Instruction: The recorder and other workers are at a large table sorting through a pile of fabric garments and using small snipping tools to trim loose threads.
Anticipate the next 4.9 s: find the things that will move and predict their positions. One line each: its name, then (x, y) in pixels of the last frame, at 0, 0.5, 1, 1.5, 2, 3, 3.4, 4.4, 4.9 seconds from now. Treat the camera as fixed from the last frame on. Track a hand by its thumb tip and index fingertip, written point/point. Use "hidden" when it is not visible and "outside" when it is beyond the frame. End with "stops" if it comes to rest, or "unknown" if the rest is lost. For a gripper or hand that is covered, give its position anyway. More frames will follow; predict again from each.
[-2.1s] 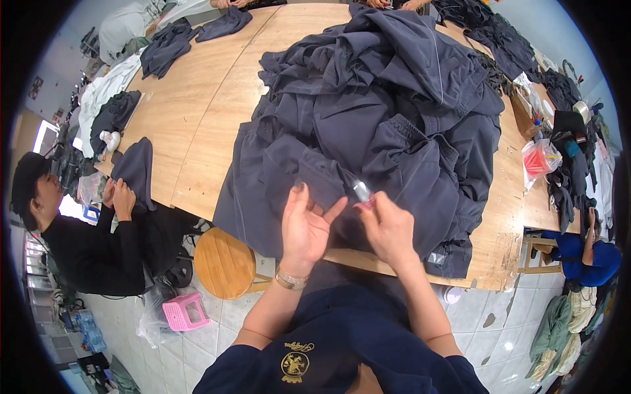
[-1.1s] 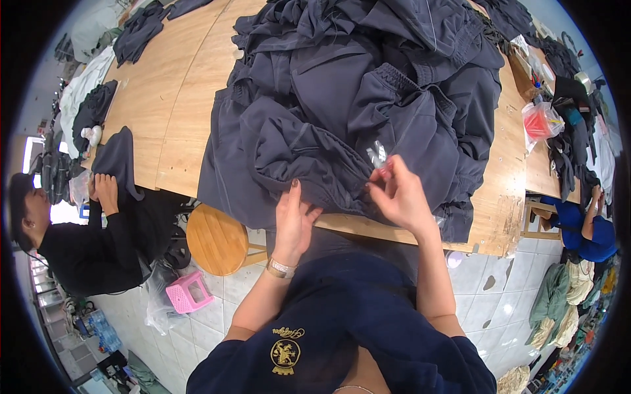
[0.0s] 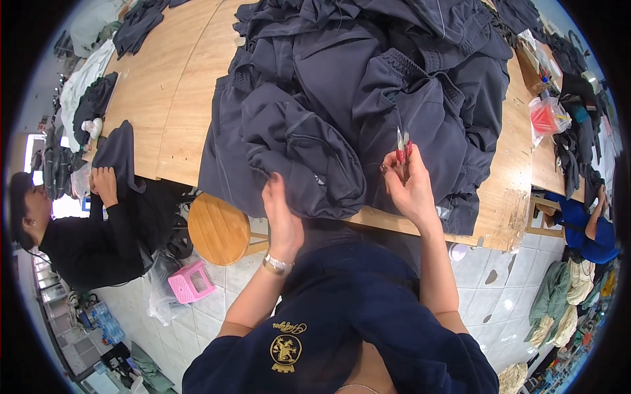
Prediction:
red-handled thread snips: (402, 151) (342, 162) (362, 154) (382, 146) (376, 155) (372, 169) (431, 145) (454, 88) (460, 96)
dark gray shorts: (301, 158) (296, 160) (294, 156) (292, 166) (299, 175) (279, 176) (312, 170) (352, 137) (367, 143)
left hand: (269, 179)/(284, 167) (325, 202)/(314, 191) (282, 186)/(277, 168) (264, 156)/(235, 146) (320, 202)/(304, 182) (279, 167)/(267, 160) (306, 174)/(293, 160) (313, 103)/(324, 111) (313, 100)/(331, 106)
right hand: (387, 170)/(394, 162) (342, 186)/(343, 172) (351, 175)/(357, 162) (365, 164)/(371, 154) (355, 157)/(359, 160) (350, 201)/(377, 190) (394, 151)/(414, 158) (421, 89)/(434, 101) (433, 98)/(449, 112)

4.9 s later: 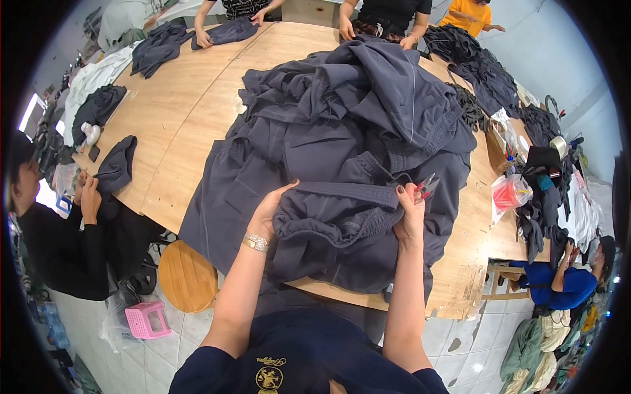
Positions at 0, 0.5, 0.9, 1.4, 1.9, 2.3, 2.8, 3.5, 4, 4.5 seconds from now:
red-handled thread snips: (423, 188) (422, 194) (421, 192) (456, 205) (467, 233) (451, 263) (482, 277) (388, 230) (414, 226) (422, 225)
dark gray shorts: (335, 229) (341, 232) (346, 230) (335, 229) (335, 229) (335, 229) (335, 229) (325, 234) (349, 220) (350, 234)
left hand: (296, 181)/(310, 188) (273, 191)/(282, 195) (304, 224)/(298, 228) (224, 171)/(245, 162) (244, 183)/(308, 210) (242, 271)/(269, 237) (203, 353)/(266, 359) (310, 250)/(339, 263) (305, 230)/(327, 215) (328, 292)/(339, 291)
right hand: (399, 190)/(412, 202) (397, 191)/(409, 206) (395, 189)/(409, 205) (445, 184)/(430, 189) (477, 221)/(447, 203) (475, 240)/(466, 231) (507, 271)/(499, 256) (371, 225)/(377, 220) (413, 210)/(400, 201) (416, 213)/(397, 202)

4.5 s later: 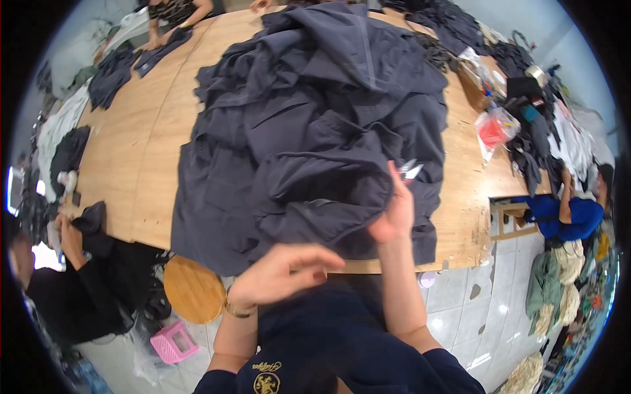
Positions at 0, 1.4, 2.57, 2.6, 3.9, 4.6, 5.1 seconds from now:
red-handled thread snips: (406, 174) (413, 176) (349, 172) (347, 170) (481, 142) (426, 150) (381, 143)
dark gray shorts: (325, 202) (325, 202) (187, 233) (177, 237) (300, 183) (324, 183) (300, 199)
left hand: (322, 269)/(334, 265) (269, 188)/(284, 174) (74, 252)/(61, 249) (65, 248)/(52, 244) (234, 202)/(231, 185) (262, 159)/(253, 147) (226, 209)/(225, 218)
right hand: (396, 163)/(372, 156) (394, 170)/(384, 163) (325, 168)/(310, 158) (322, 163)/(306, 153) (432, 145)/(415, 120) (414, 142)/(407, 130) (372, 140)/(361, 133)

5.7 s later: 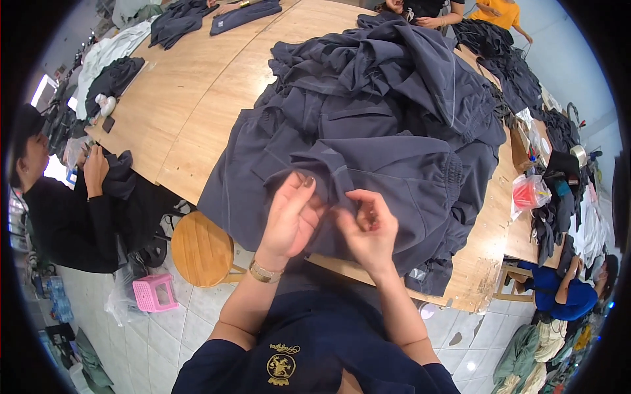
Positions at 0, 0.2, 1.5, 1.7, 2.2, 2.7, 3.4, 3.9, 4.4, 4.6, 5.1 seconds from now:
red-handled thread snips: (373, 217) (466, 194) (436, 226) (426, 234) (384, 253) (491, 228) (524, 220) (401, 208) (390, 217) (442, 206) (457, 211)
dark gray shorts: (370, 202) (370, 199) (388, 198) (392, 204) (392, 193) (385, 202) (376, 193) (382, 194) (394, 192) (392, 196) (387, 203)
left hand: (307, 178)/(313, 172) (278, 155)/(278, 149) (367, 141)/(351, 149) (368, 174)/(340, 195) (352, 164)/(367, 175) (293, 164)/(306, 171) (237, 153)/(258, 137) (319, 184)/(309, 173) (337, 192)/(363, 182) (367, 197)/(392, 183) (333, 155)/(340, 140)
right hand: (342, 210)/(354, 197) (437, 177)/(437, 175) (415, 213)/(419, 210) (410, 217)/(414, 212) (381, 238)/(381, 229) (468, 212)/(469, 210) (512, 199)/(513, 193) (379, 197)/(387, 185) (359, 215)/(373, 202) (417, 208)/(421, 206) (443, 209)/(444, 213)

